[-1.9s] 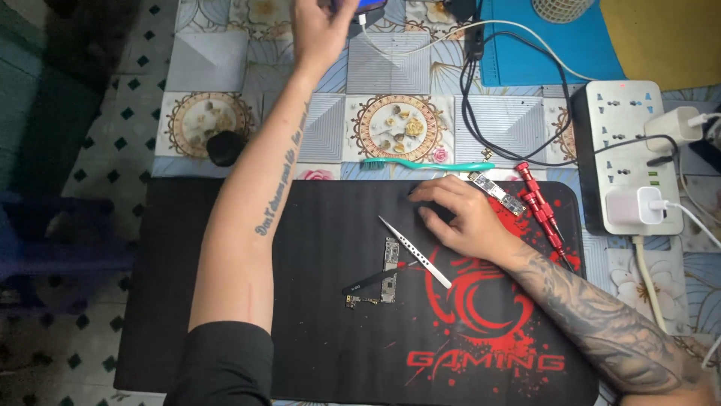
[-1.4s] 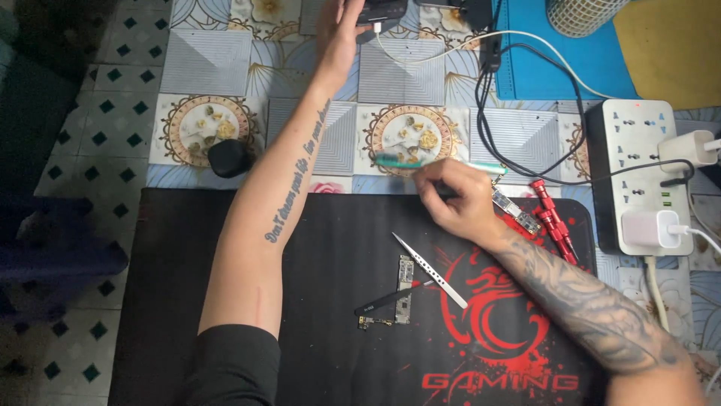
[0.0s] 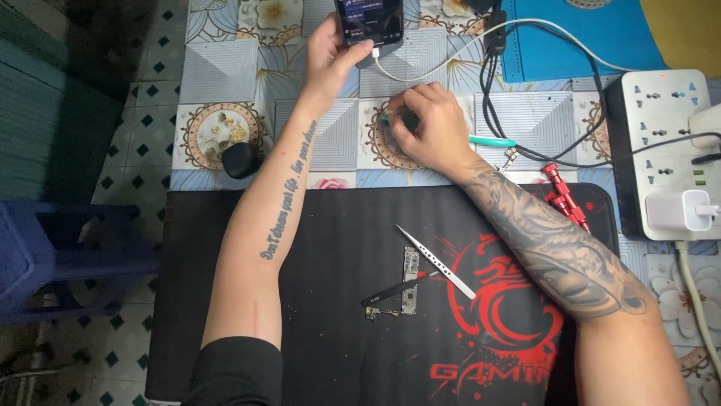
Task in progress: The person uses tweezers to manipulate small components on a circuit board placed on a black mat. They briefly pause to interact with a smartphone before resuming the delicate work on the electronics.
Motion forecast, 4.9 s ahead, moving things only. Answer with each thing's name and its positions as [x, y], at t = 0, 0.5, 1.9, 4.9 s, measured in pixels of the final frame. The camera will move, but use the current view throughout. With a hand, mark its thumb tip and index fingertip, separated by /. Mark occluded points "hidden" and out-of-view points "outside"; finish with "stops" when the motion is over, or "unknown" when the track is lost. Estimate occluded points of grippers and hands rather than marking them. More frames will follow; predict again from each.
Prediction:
smartphone with white charging cable: [371, 20] [372, 24] [377, 36] hidden
left hand: [373, 44]/[366, 22] [368, 43]/[364, 23] [355, 38]/[361, 22] unknown

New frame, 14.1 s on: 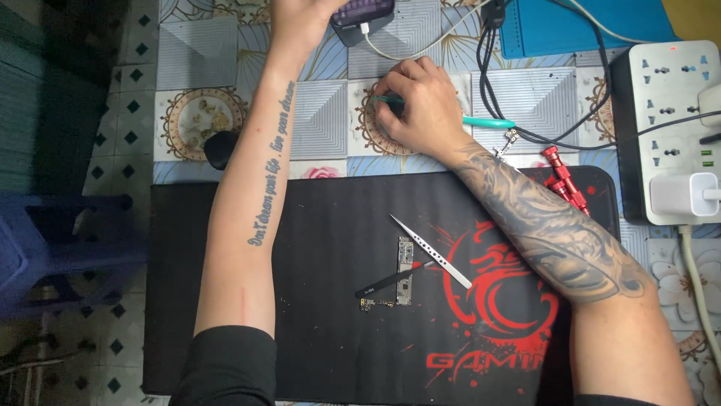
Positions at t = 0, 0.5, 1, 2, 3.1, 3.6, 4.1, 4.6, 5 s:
silver perforated tweezers: [431, 253] [431, 253] [431, 253] [431, 253] [431, 253] [431, 253] [431, 253] [445, 239] [456, 236]
black tweezers: [388, 281] [388, 281] [388, 281] [388, 281] [388, 281] [388, 281] [388, 281] [383, 283] [351, 252]
teal toothbrush: [446, 117] [445, 117] [447, 117] [446, 116] [445, 117] [447, 119] [446, 126] [445, 133] [444, 138]
right hand: [381, 105]/[379, 95] [379, 105]/[379, 96] [379, 104]/[381, 96] [379, 105]/[380, 96] [380, 105]/[380, 96] [385, 108]/[382, 98] [433, 174]/[462, 192] [453, 247]/[445, 237] [457, 223]/[452, 223]

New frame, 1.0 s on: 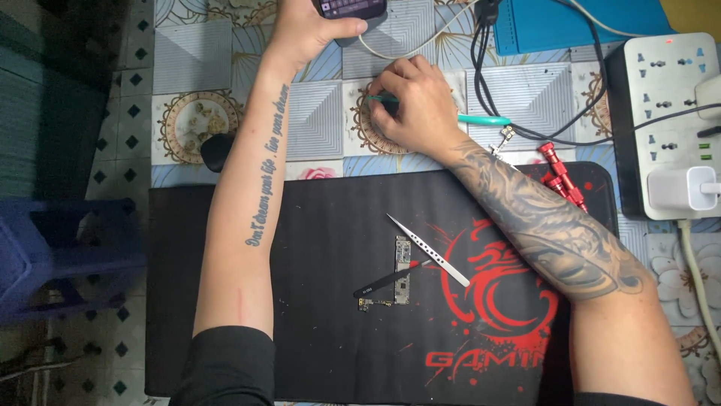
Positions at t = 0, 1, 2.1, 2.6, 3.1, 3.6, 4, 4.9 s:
silver perforated tweezers: [428, 250] [428, 250] [428, 250] [428, 250] [428, 250] [442, 237] [453, 234] [431, 228]
black tweezers: [385, 280] [385, 280] [385, 280] [385, 280] [385, 280] [381, 282] [348, 251] [358, 256]
teal toothbrush: [443, 115] [442, 114] [441, 115] [443, 117] [442, 123] [441, 131] [440, 136] hidden
right hand: [374, 103]/[376, 95] [375, 104]/[375, 95] [375, 104]/[375, 95] [380, 107]/[377, 97] [430, 172]/[459, 190] [451, 245]/[443, 235] [454, 221]/[449, 221] [454, 216]/[442, 216]

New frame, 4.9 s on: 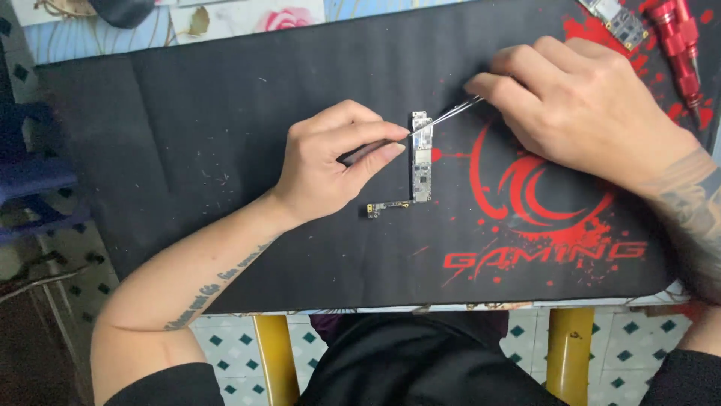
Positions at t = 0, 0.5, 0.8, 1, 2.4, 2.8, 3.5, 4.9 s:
silver perforated tweezers: [471, 103] [591, 99] [573, 122] [568, 137] [525, 181] [529, 168] [514, 204] [516, 211]
black tweezers: [364, 151] [352, 155] [352, 174] [351, 183] [348, 205] [350, 205] stops
left hand: [396, 142]/[401, 134] [393, 150]/[396, 138] [401, 164]/[404, 153] [405, 173]/[403, 170] [405, 181]/[409, 190] [412, 185]/[412, 190] [406, 182]/[410, 189] [406, 189]/[424, 193]
right hand: [507, 80]/[486, 83] [520, 94]/[543, 71] [539, 86]/[503, 88] [524, 104]/[493, 131] [456, 178]/[487, 191] [470, 154]/[444, 169] [446, 187]/[475, 190] [447, 197]/[471, 211]

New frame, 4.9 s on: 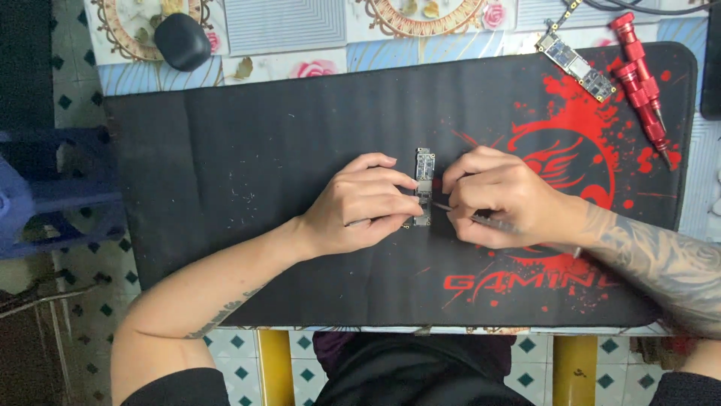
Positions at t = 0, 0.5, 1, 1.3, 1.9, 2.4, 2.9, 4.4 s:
silver perforated tweezers: [505, 227] [503, 229] [505, 236] [505, 235] [502, 230] [502, 235] [502, 236] [491, 240]
left hand: [411, 208]/[426, 211] [412, 216]/[427, 221] [410, 215]/[425, 219] [410, 216]/[423, 219] [409, 216]/[421, 220] [409, 215]/[422, 221] [409, 215]/[423, 221] [405, 216]/[413, 228]
right hand: [446, 214]/[466, 228] [447, 217]/[465, 228] [444, 222]/[466, 236] [445, 226]/[466, 238] [445, 222]/[462, 235] [443, 220]/[465, 233] [443, 222]/[465, 236] [433, 231]/[456, 243]

